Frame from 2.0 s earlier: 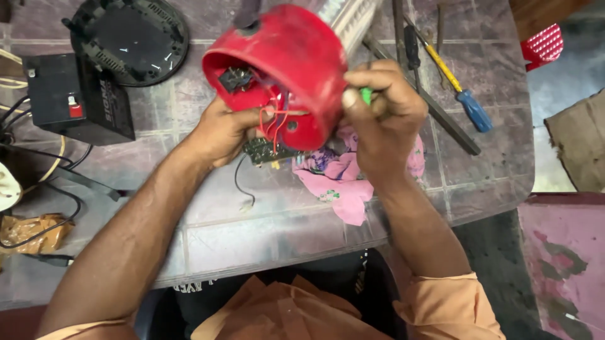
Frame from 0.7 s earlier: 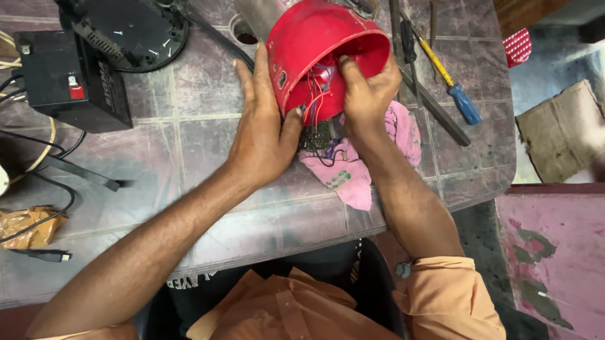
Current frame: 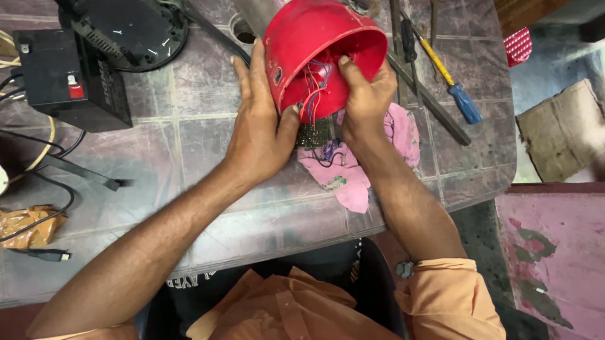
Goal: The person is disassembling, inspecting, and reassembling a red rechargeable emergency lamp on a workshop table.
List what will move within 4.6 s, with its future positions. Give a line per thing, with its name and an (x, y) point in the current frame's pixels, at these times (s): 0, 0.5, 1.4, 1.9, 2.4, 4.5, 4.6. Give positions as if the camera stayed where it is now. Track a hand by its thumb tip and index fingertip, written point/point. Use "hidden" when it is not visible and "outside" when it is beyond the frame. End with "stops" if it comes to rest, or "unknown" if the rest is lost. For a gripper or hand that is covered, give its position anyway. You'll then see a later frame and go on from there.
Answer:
red emergency lamp: (317, 52) (318, 53) (315, 54) (283, 47) (289, 46) (282, 55) (269, 60)
circuit board: (315, 132) (315, 132) (297, 128) (254, 111) (259, 119) (281, 107) (290, 108)
pink floral cloth: (359, 161) (359, 161) (359, 161) (359, 161) (372, 145) (346, 153) (346, 153)
left hand: (290, 112)/(251, 42) (291, 112)/(252, 45) (278, 95)/(246, 26) (224, 51)/(218, 8) (238, 67)/(226, 17) (243, 49)/(221, 22) (279, 87)/(237, 31)
right hand: (342, 59)/(347, 43) (344, 74)/(347, 49) (352, 62)/(347, 47) (333, 91)/(342, 81) (273, 136)/(267, 118) (286, 108)/(305, 91) (297, 102)/(316, 85)

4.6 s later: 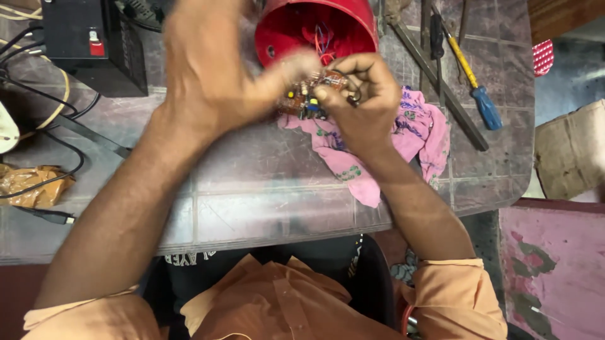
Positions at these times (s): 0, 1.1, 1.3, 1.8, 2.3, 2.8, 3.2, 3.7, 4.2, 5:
red emergency lamp: (317, 33) (317, 33) (301, 37) (278, 34) (256, 21) (255, 13) (361, 20) (345, 37) (328, 40) (321, 40)
circuit board: (312, 93) (261, 62) (260, 67) (240, 69) (218, 71) hidden hidden hidden hidden hidden
left hand: (308, 68)/(271, 4) (284, 103)/(277, 44) (281, 114)/(266, 54) (344, 118)/(324, 38) (315, 112)/(292, 77) (300, 65)/(300, 48) (319, 52)/(327, 38) (314, 91)/(308, 43) (308, 67)/(296, 22) (302, 68)/(291, 27)
right hand: (318, 88)/(340, 71) (394, 29)/(392, 15) (388, 25)/(342, 29) (360, 26)/(340, 5) (357, 30)/(307, 32) (354, 35)/(304, 32) (419, 30)/outside (365, 17)/outside (322, 37)/(413, 1) (316, 40)/outside

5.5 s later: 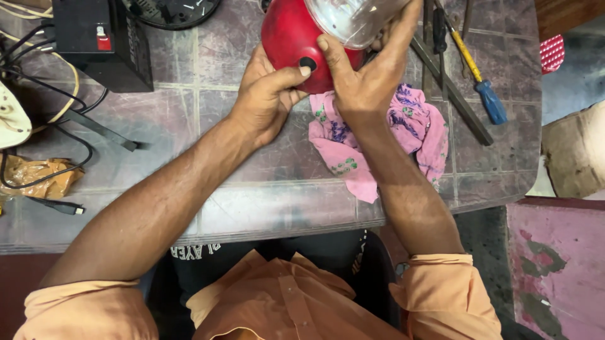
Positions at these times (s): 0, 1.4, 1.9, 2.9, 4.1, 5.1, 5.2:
red emergency lamp: (323, 38) (311, 24) (330, 12) (387, 46) (373, 51) (417, 48) (414, 48)
circuit board: hidden hidden (231, 33) (333, 64) (320, 76) (360, 94) (360, 92)
left hand: (303, 70)/(297, 25) (309, 66)/(276, 9) (320, 75)/(326, 33) (337, 128)/(351, 95) (339, 128)/(351, 112) (337, 116)/(319, 57) (337, 122)/(326, 64)
right hand: (321, 39)/outside (328, 42)/outside (413, 42)/(354, 5) (445, 43)/(400, 17) (454, 35)/(395, 5) (423, 45)/(388, 23) (419, 45)/(387, 24)

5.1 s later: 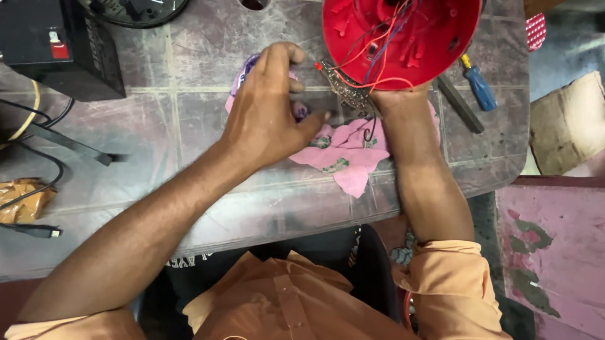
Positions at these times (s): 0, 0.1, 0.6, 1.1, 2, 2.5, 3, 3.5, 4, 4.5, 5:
red emergency lamp: (401, 38) (398, 38) (372, 43) (341, 50) (324, 47) (345, 51) (308, 51) (326, 48) (331, 51) (335, 51) (328, 50)
circuit board: (345, 89) (344, 90) (330, 96) (319, 61) (294, 44) (300, 53) (273, 48) (298, 39) (309, 40) stops
left hand: (321, 115)/(299, 55) (322, 121)/(307, 62) (331, 112)/(314, 81) (319, 78)/(286, 34) (288, 53)/(247, 31) (302, 63)/(265, 13) (270, 43)/(234, 6) (271, 58)/(253, 12) (286, 62)/(262, 20) (281, 61)/(267, 30) (277, 64)/(262, 31)
right hand: (406, 35)/(369, 12) (403, 35)/(369, 14) (414, 28)/(388, 2) (422, 31)/outside (374, 67)/(327, 29) (350, 37)/(308, 23) (383, 91)/(369, 7) (322, 72)/(384, 6) (336, 61)/(402, 6) stops

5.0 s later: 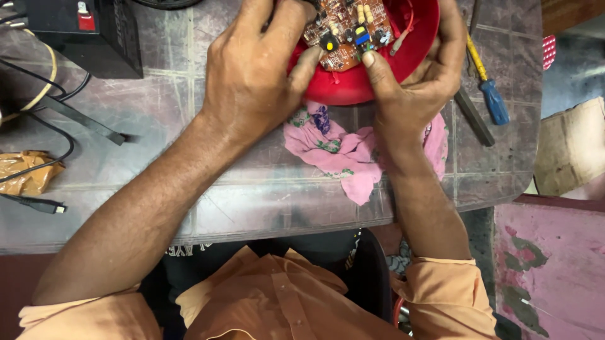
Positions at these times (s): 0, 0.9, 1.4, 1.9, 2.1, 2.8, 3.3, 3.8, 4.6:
red emergency lamp: (361, 45) (359, 42) (354, 44) (339, 44) (333, 39) (330, 34) (329, 33) (395, 22) (409, 15)
circuit board: (347, 31) (345, 30) (342, 31) (329, 36) (326, 35) (322, 28) (320, 30) (405, 22) (416, 19)
left hand: (310, 54)/(304, 18) (310, 54)/(305, 22) (308, 39)/outside (300, 48)/(287, 2) (296, 36)/outside (292, 29)/outside (282, 29)/outside (314, 52)/outside (321, 40)/(316, 2)
right hand: (368, 54)/(441, 6) (366, 52)/(438, 6) (368, 48)/(440, 2) (357, 50)/(413, 2) (346, 52)/(381, 6) (344, 44)/(375, 2) (329, 60)/outside (391, 26)/(402, 3) (402, 21)/(405, 3)

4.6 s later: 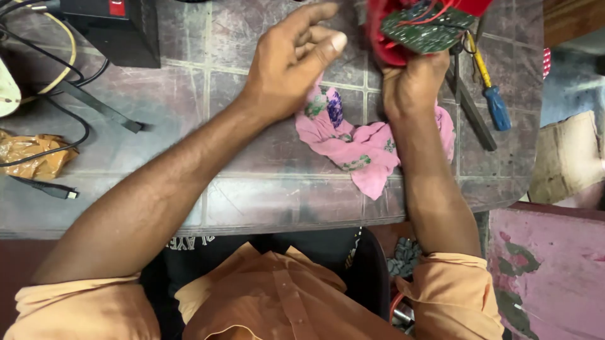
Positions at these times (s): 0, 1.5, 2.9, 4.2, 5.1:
red emergency lamp: (421, 24) (376, 39) (366, 37) (387, 35) (356, 40)
circuit board: (427, 28) (376, 46) (355, 35) (325, 63) (289, 71)
left hand: (338, 44)/(334, 7) (352, 78)/outside (320, 39)/outside (343, 91)/(300, 28) (294, 33)/(288, 3)
right hand: (414, 29)/(418, 12) (377, 53)/(392, 33) (378, 40)/(457, 16) (322, 113)/(346, 50) (386, 51)/(405, 2)

